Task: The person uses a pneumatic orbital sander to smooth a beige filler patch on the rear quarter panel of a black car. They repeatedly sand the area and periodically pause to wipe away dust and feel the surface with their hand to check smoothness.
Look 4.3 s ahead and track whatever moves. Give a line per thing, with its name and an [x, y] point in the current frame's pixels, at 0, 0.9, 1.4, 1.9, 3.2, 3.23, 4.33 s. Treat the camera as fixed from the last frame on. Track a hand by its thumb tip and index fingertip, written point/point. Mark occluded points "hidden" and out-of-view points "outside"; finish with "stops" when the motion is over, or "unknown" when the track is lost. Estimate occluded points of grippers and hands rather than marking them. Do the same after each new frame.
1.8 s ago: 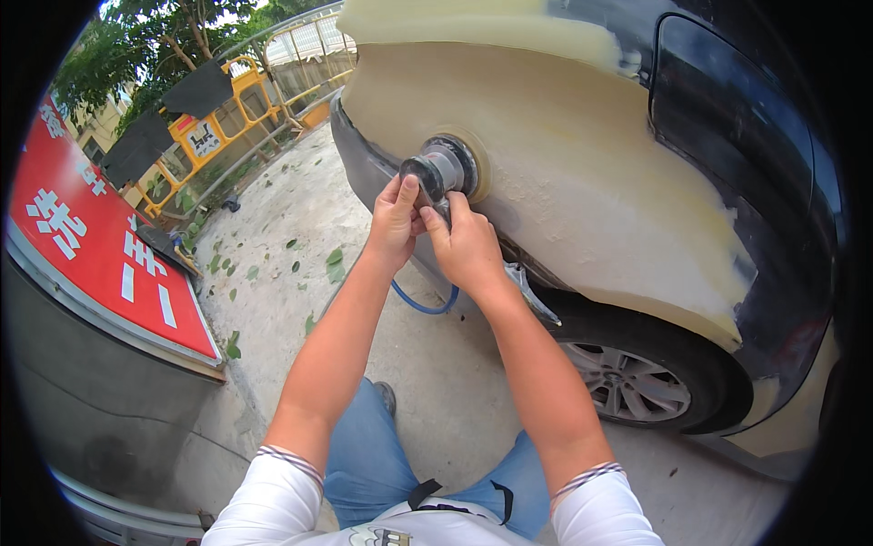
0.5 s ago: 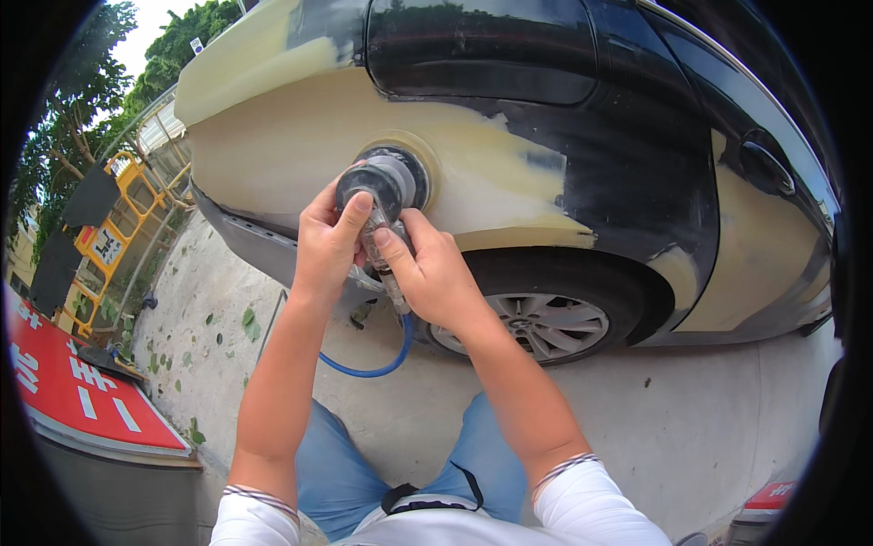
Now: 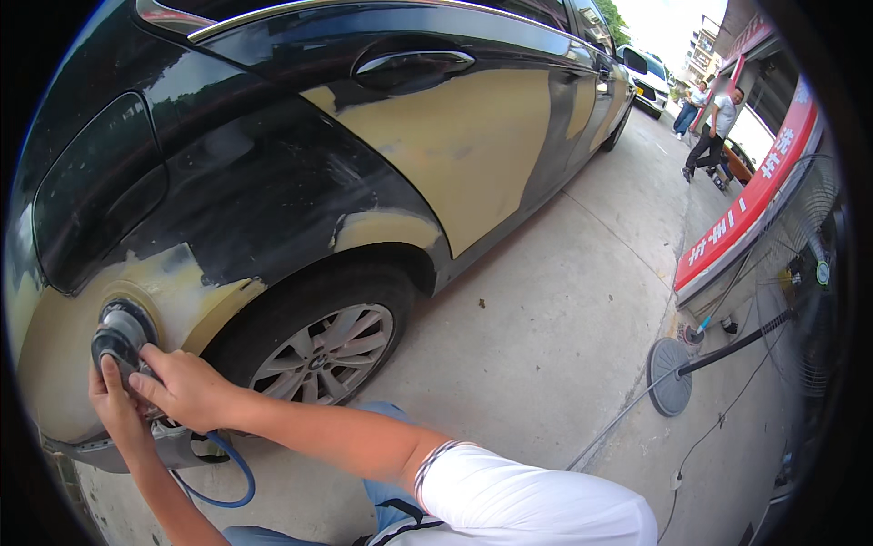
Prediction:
pneumatic orbital sander with blue air hose: [123, 334] [104, 395] [220, 461] [329, 418] [297, 401] [286, 397] [131, 331]
left hand: [103, 349]/[113, 342] [94, 416]/[101, 408] [142, 459]/[114, 438] [152, 368]/[114, 339] [263, 460]/[228, 436] [262, 460]/[224, 434] [118, 353]/[119, 331]
right hand: [135, 377]/[151, 374] [118, 431]/[132, 419] [259, 509]/[247, 485] [335, 459]/[337, 445] [316, 453]/[310, 436] [305, 452]/[299, 433] [141, 368]/[154, 367]

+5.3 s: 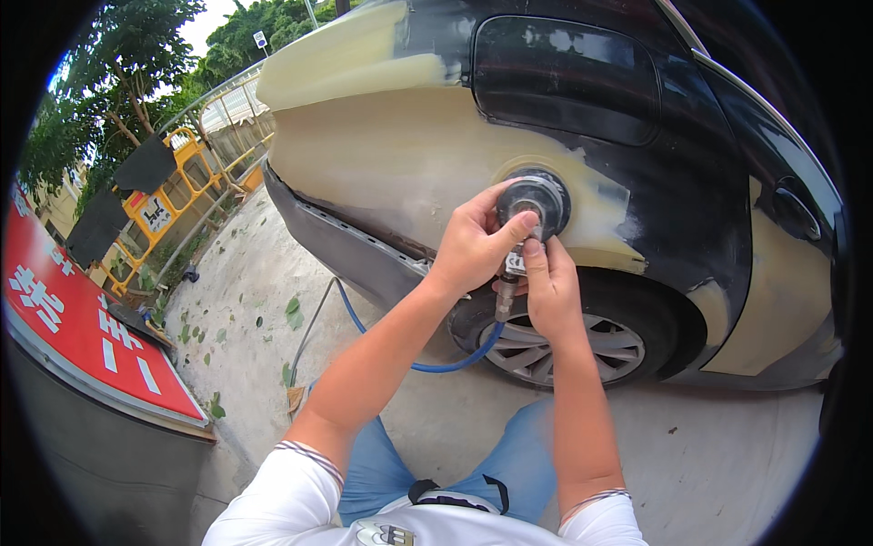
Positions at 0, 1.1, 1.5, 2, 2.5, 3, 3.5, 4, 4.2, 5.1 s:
pneumatic orbital sander with blue air hose: [532, 207] [382, 190] [441, 187] [376, 180] [397, 193] [384, 202] [372, 209] [351, 201] [326, 201] [351, 193]
left hand: [526, 213]/[519, 186] [361, 199]/[374, 199] [455, 199]/[430, 165] [373, 173]/[366, 172] [387, 187]/[380, 187] [374, 200]/[367, 199] [362, 210]/[354, 210] [342, 200]/[336, 200] [327, 196]/[321, 197] [346, 190]/[339, 189]
right hand: [522, 230]/[509, 237] [374, 226]/[393, 229] [437, 225]/[439, 226] [586, 287]/[583, 282] [661, 269]/[640, 258] [662, 269]/[642, 263] [668, 273]/[649, 265] stops

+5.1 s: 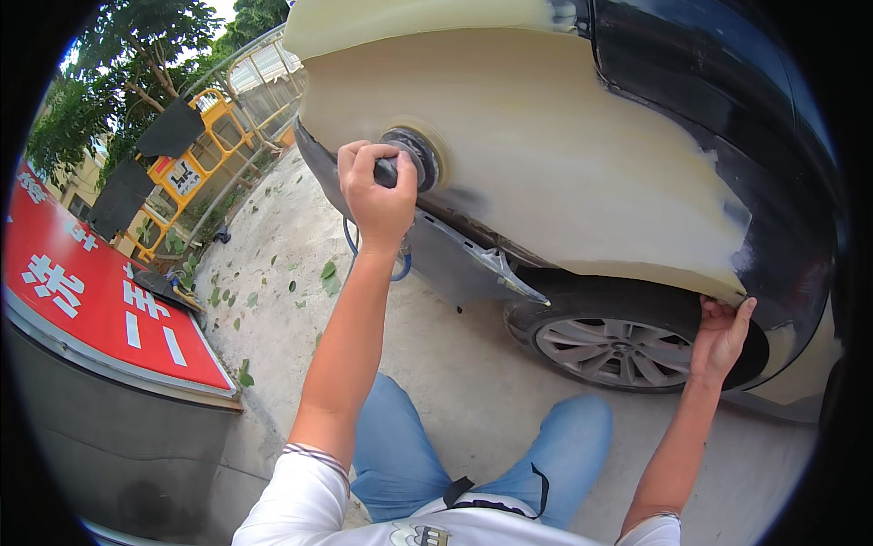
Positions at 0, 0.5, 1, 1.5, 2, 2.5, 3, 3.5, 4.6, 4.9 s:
pneumatic orbital sander with blue air hose: [405, 161] [411, 140] [604, 183] [641, 203] [577, 193] [566, 188] [468, 161] [595, 198] [592, 198] [445, 177]
left hand: [399, 156]/[389, 155] [421, 128]/[412, 125] [608, 192]/[604, 185] [644, 205]/[643, 199] [577, 197]/[574, 192] [579, 182]/[558, 175] [466, 122]/[456, 140] [599, 213]/[582, 164] [566, 213]/[553, 161] [433, 211]/[424, 177]
right hand: [752, 300]/[733, 286] [745, 292]/[725, 287] [741, 289]/[721, 287] [737, 285]/[716, 283] [737, 284]/[716, 283] [550, 297]/[561, 256] [459, 223]/[475, 195] [554, 242]/[555, 217] [572, 250]/[570, 237] [429, 244]/[453, 219]

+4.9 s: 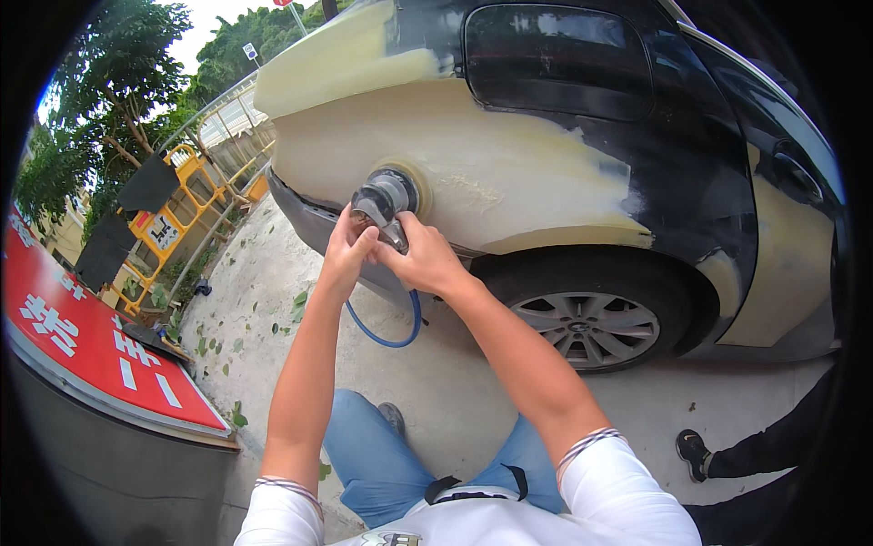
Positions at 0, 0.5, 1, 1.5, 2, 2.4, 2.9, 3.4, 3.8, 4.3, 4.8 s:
pneumatic orbital sander with blue air hose: [386, 198] [380, 304] [393, 334] [384, 333] [329, 332] [326, 337] [318, 335] [372, 324] [413, 226] [407, 193] [435, 191]
left hand: [378, 223]/[373, 202] [372, 311]/[355, 296] [352, 328]/[382, 314] [342, 327]/[370, 311] [301, 334]/[323, 319] [291, 342]/[312, 324] [285, 345]/[308, 331] [336, 328]/[358, 315] [391, 229]/[390, 222] [381, 200]/[387, 187] [414, 200]/[412, 183]
right hand: [378, 247]/[397, 230] [380, 364]/[386, 344] [423, 372]/[414, 341] [500, 293]/[503, 254] [449, 290]/[434, 252] [414, 247]/[408, 207] [425, 249]/[410, 243] [404, 392]/[406, 364] [395, 280]/[405, 246] [391, 231]/[407, 227] [450, 239]/[453, 237]

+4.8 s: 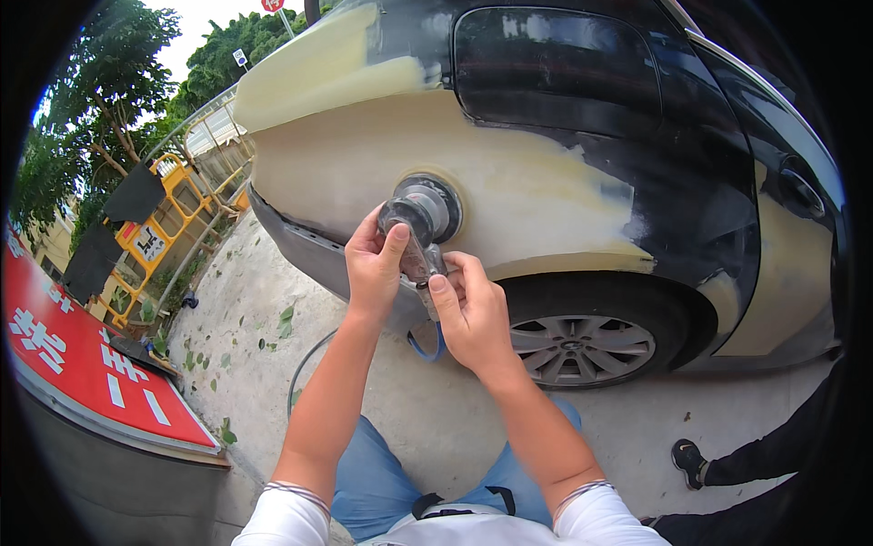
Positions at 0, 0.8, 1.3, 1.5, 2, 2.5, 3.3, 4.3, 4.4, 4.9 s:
pneumatic orbital sander with blue air hose: [420, 214] [414, 213] [446, 197] [347, 215] [391, 306] [378, 321] [366, 366] [623, 417] [626, 417] [615, 430]
left hand: [397, 225]/[396, 204] [401, 223]/[403, 203] [430, 202]/[431, 191] [331, 226]/[341, 224] [386, 326]/[358, 301] [383, 339]/[359, 320] [364, 389]/[358, 356] [537, 466]/[548, 442] [538, 472]/[551, 449] [547, 471]/[546, 461]
right hand: [437, 268]/[440, 264] [403, 257]/[424, 263] [436, 231]/[442, 242] [341, 262]/[367, 256] [411, 378]/[417, 350] [649, 261]/[663, 232] [658, 237]/[664, 209] [602, 436]/[598, 426] [612, 437]/[606, 426] [611, 430]/[614, 427]

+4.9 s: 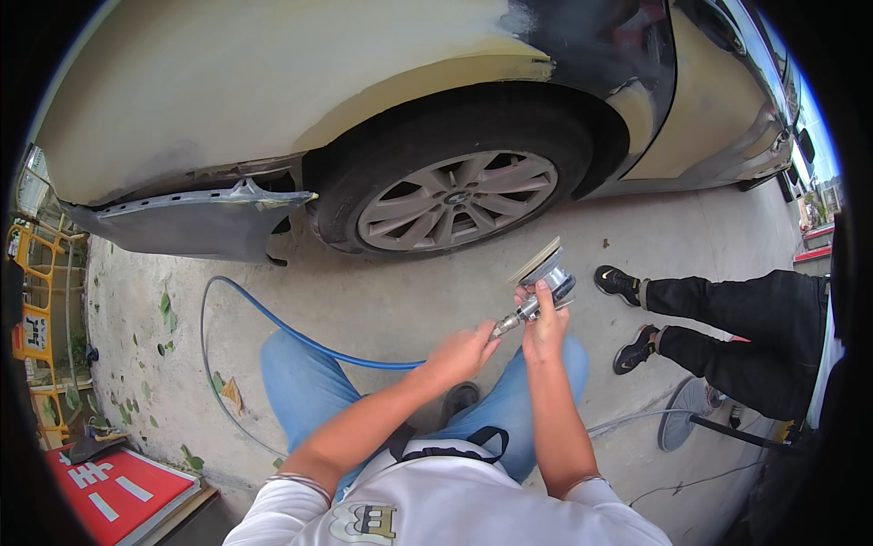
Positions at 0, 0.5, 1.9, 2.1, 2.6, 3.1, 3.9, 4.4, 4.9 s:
pneumatic orbital sander with blue air hose: [546, 278] [577, 248] [574, 216] [525, 199] [276, 153] [281, 39] [311, 18] [140, 100] [126, 132]
left hand: [491, 346]/[484, 335] [561, 294]/[575, 268] [527, 301]/[509, 294] [493, 300]/[480, 300] [283, 234]/[244, 175] [279, 53]/[270, 24] [311, 28]/[306, 10] [112, 126]/[136, 108] [103, 155]/[124, 148]
right hand: [542, 280]/[543, 275] [566, 253]/[573, 251] [555, 240]/[579, 216] [515, 247]/[525, 213] [291, 224]/[304, 193] [302, 57]/[303, 87] [328, 27]/[303, 73] [132, 141]/[176, 147] [121, 176]/[160, 173]

